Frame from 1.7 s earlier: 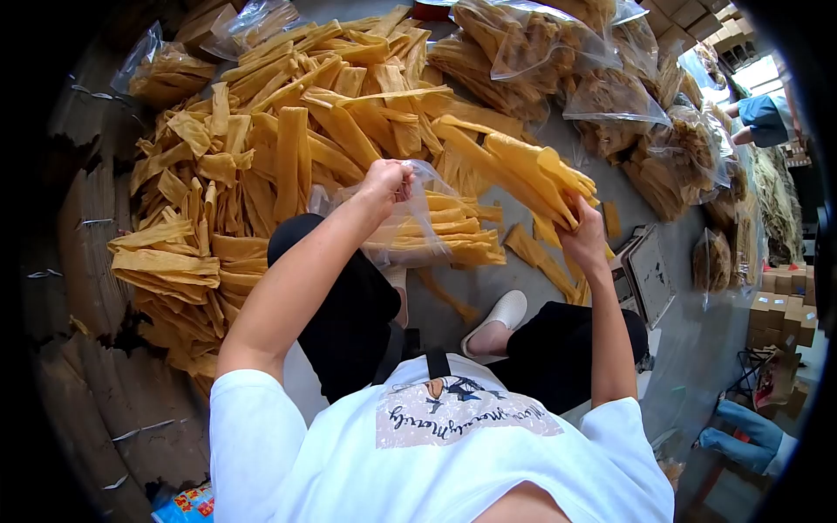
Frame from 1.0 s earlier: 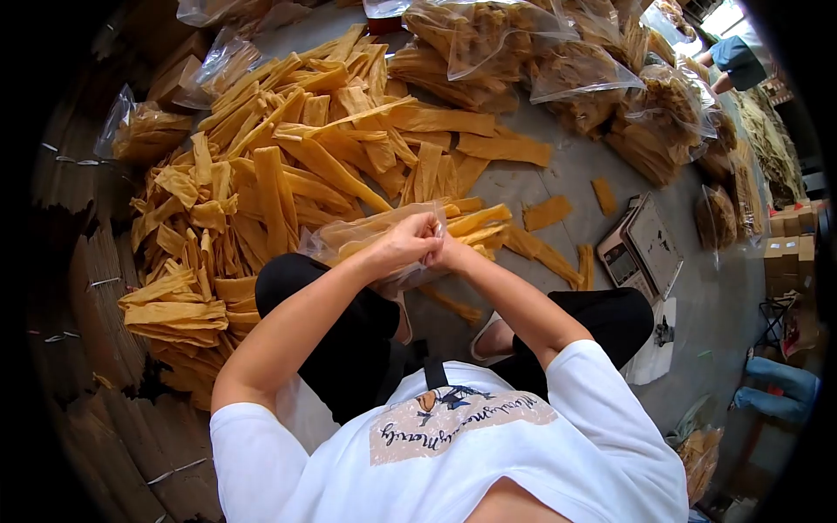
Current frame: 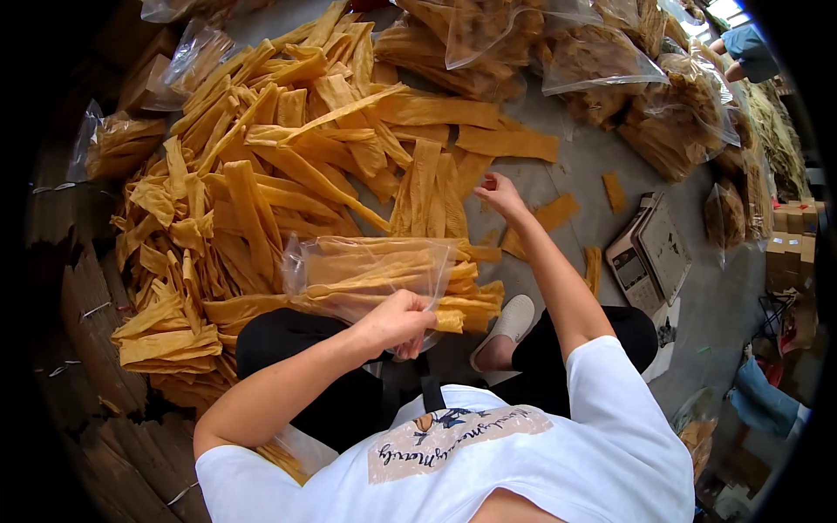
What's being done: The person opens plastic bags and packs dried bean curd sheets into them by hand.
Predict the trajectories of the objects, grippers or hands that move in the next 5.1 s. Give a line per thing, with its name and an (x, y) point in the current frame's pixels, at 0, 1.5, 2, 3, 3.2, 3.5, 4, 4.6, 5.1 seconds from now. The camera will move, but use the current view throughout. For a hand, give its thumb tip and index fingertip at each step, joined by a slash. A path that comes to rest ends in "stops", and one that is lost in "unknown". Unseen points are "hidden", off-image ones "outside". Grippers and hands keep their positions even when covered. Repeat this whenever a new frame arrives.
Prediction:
clear plastic bag of bean curd sheets: (373, 277) (387, 248) (353, 274) (357, 275) (359, 272) (360, 276) (383, 288) (377, 236) (384, 199)
bunch of dried bean curd sheets: (429, 190) (568, 155) (521, 276) (441, 282) (398, 290) hidden hidden hidden hidden
left hand: (437, 319)/(429, 330) (422, 219)/(424, 236) (424, 237)/(420, 234) (438, 270)/(434, 270) (436, 264)/(431, 264) (429, 264)/(422, 267) (427, 250)/(421, 258) (440, 255)/(434, 258) (443, 243)/(439, 245)
right hand: (467, 194)/(476, 182) (549, 167)/(556, 152) (470, 243)/(471, 242) (431, 272)/(423, 258) (406, 274)/(401, 262) (461, 248)/(458, 240) (480, 233)/(488, 226) (536, 158)/(539, 163) (543, 135)/(538, 137)

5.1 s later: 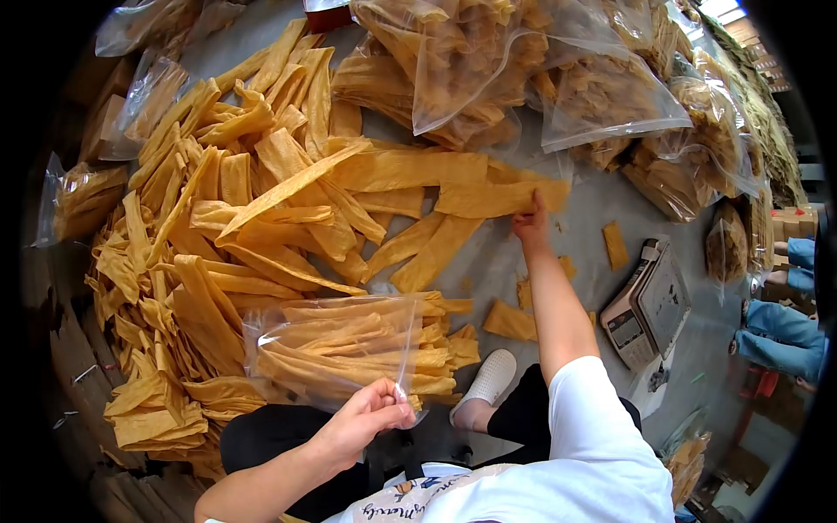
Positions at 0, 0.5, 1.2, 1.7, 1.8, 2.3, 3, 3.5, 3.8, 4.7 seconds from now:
clear plastic bag of bean curd sheets: (337, 350) (326, 358) (330, 351) (326, 351) (326, 347) (321, 356) (304, 396) (306, 421) (308, 412) (331, 417)
bunch of dried bean curd sheets: (500, 196) (511, 202) (411, 187) (392, 177) (390, 174) (437, 195) (437, 417) (384, 389) (352, 368) (363, 340)
left hand: (409, 407)/(405, 404) (409, 412)/(404, 407) (411, 407)/(405, 405) (410, 407)/(405, 405) (409, 406)/(405, 404) (408, 408)/(404, 405) (335, 356)/(329, 352) (404, 411)/(396, 406) (424, 428)/(415, 424) (412, 417)/(403, 418)
right hand: (538, 189)/(532, 189) (573, 176)/(570, 166) (448, 175)/(446, 173) (416, 161)/(414, 163) (414, 157)/(414, 160) (455, 190)/(470, 175) (456, 374)/(430, 354) (365, 377)/(348, 360) (325, 373)/(308, 355) (472, 301)/(460, 294)

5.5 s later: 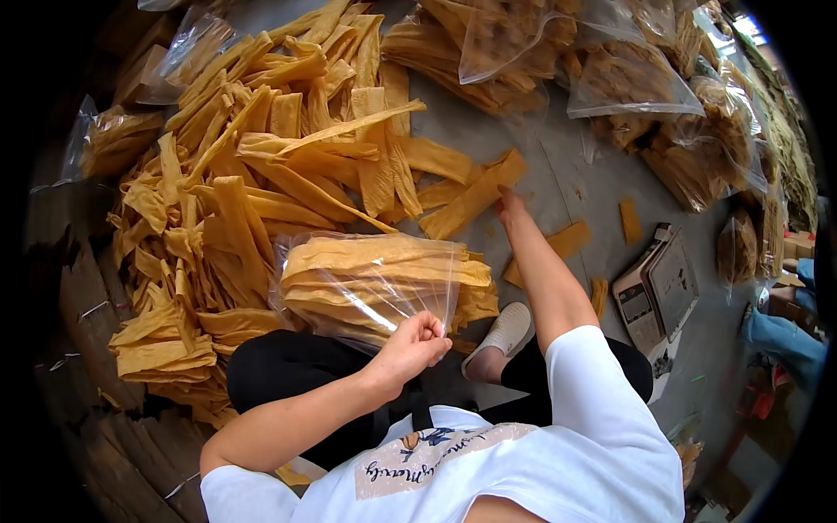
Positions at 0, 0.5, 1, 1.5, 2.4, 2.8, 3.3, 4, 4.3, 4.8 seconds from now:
clear plastic bag of bean curd sheets: (370, 284) (368, 281) (353, 282) (354, 282) (346, 283) (355, 276) (351, 454) (351, 454) (351, 454) (360, 340)
bunch of dried bean curd sheets: (473, 196) (495, 192) (478, 206) (341, 191) (319, 180) (372, 137) (533, 377) (475, 366) (473, 362) (543, 345)
left hand: (453, 343)/(443, 337) (445, 321)/(437, 316) (403, 279)/(397, 276) (438, 302)/(439, 311) (434, 319)/(438, 317) (443, 295)/(445, 289) (255, 406)/(402, 186) (492, 401)/(478, 343) (498, 392)/(485, 335) (462, 307)/(427, 286)
right hand: (494, 184)/(497, 188) (505, 175)/(511, 172) (485, 221)/(485, 201) (357, 208)/(348, 184) (337, 198)/(332, 177) (373, 175)/(369, 125) (538, 487)/(549, 442) (491, 375)/(489, 330) (475, 430)/(503, 345) (532, 392)/(553, 334)

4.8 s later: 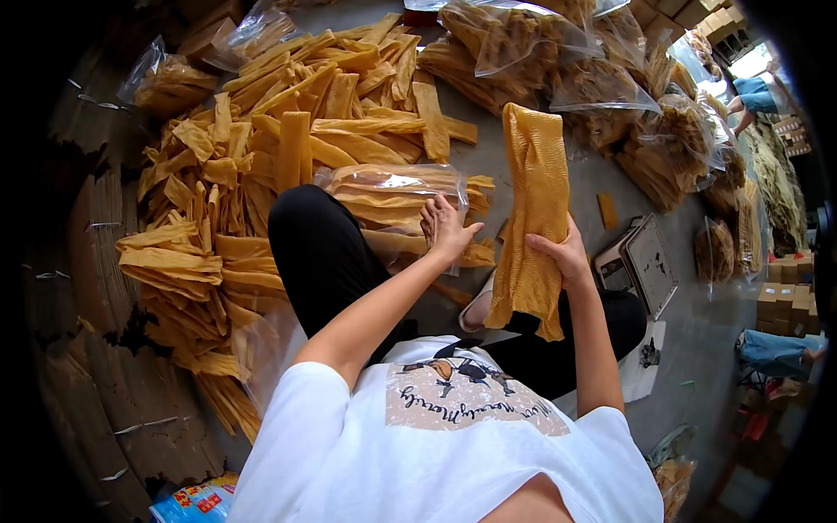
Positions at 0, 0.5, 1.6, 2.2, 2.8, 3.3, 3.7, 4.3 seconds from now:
clear plastic bag of bean curd sheets: (390, 209) (371, 198) (386, 194) (390, 204) (384, 189) (370, 204) (380, 211) (387, 205)
bunch of dried bean curd sheets: (534, 220) (474, 242) hidden hidden hidden hidden hidden hidden
bunch of dried bean curd sheets: (430, 120) (430, 120) (430, 120) (433, 131) (451, 83) (484, 194) (458, 211) (450, 202)
left hand: (468, 214)/(442, 195) (415, 183)/(411, 194) (441, 220)/(435, 225) (446, 236)/(438, 241) (448, 210)/(441, 223) (402, 186)/(405, 189) (445, 195)/(439, 199) (424, 193)/(423, 197)
right hand: (529, 237)/(540, 206) (488, 262)/(482, 220) (473, 142)/(473, 137) (434, 129)/(444, 133) (463, 106)/(468, 93) (504, 207)/(495, 183) (455, 224)/(442, 206) (510, 206)/(520, 190)

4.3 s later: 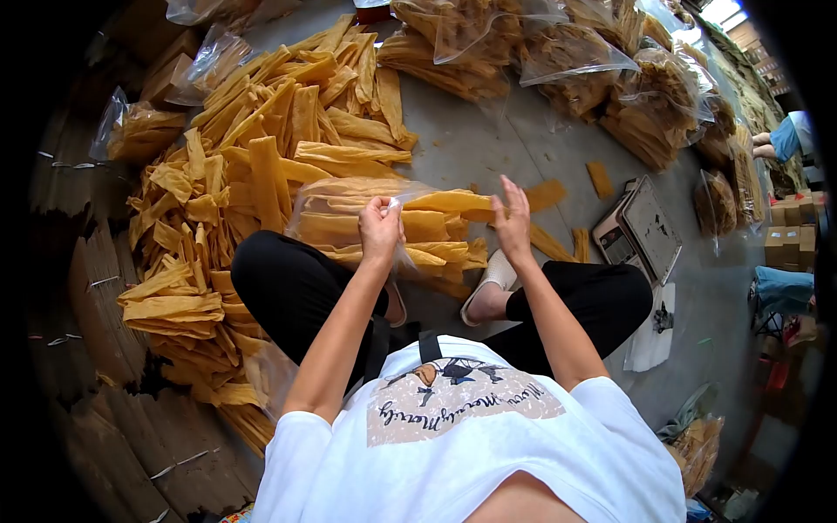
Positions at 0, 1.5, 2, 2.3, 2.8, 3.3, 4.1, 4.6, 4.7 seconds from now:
clear plastic bag of bean curd sheets: (360, 222) (389, 215) (426, 216) (444, 224) (471, 220) (503, 232) (676, 225) (670, 223) (667, 224)
left hand: (398, 201)/(397, 205) (310, 170)/(316, 189) (332, 163)/(337, 176) (341, 155)/(346, 169) (418, 122)/(424, 138) (474, 158)/(477, 169) (699, 231)/(733, 184) (649, 239)/(666, 216) (645, 244)/(660, 223)
right hand: (489, 198)/(498, 178) (467, 204)/(468, 204) (523, 171)/(527, 185) (565, 184)/(559, 202) (565, 193)/(568, 204) (463, 238)/(459, 231) (768, 193)/(757, 181) (699, 274)/(693, 266) (696, 278)/(691, 270)

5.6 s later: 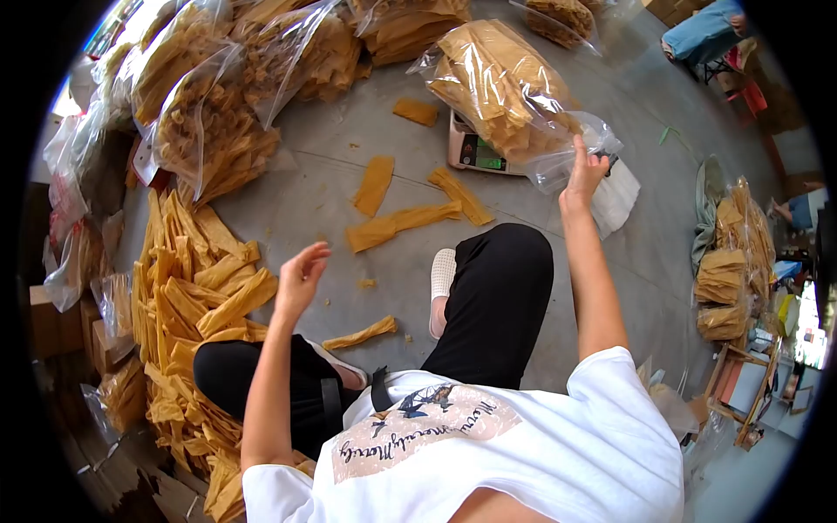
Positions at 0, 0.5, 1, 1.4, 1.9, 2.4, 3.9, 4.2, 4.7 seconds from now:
bunch of dried bean curd sheets: hidden hidden (205, 368) (198, 362) (214, 381) (158, 306) (323, 307) (356, 260) (641, 217)
left hand: (318, 263)/(321, 244) (166, 353)/(168, 347) (217, 360)/(204, 389) (200, 345)/(193, 380) (222, 381)/(218, 384) (179, 319)/(171, 314) (301, 278)/(309, 262) (340, 210)/(337, 192) (607, 172)/(590, 138)
right hand: (575, 136)/(599, 151) (538, 107)/(582, 88) (333, 200)/(313, 189) (318, 251)/(307, 242) (288, 283)/(275, 276) (196, 335)/(171, 275) (324, 330)/(330, 272) (345, 294)/(373, 211) (635, 252)/(661, 190)

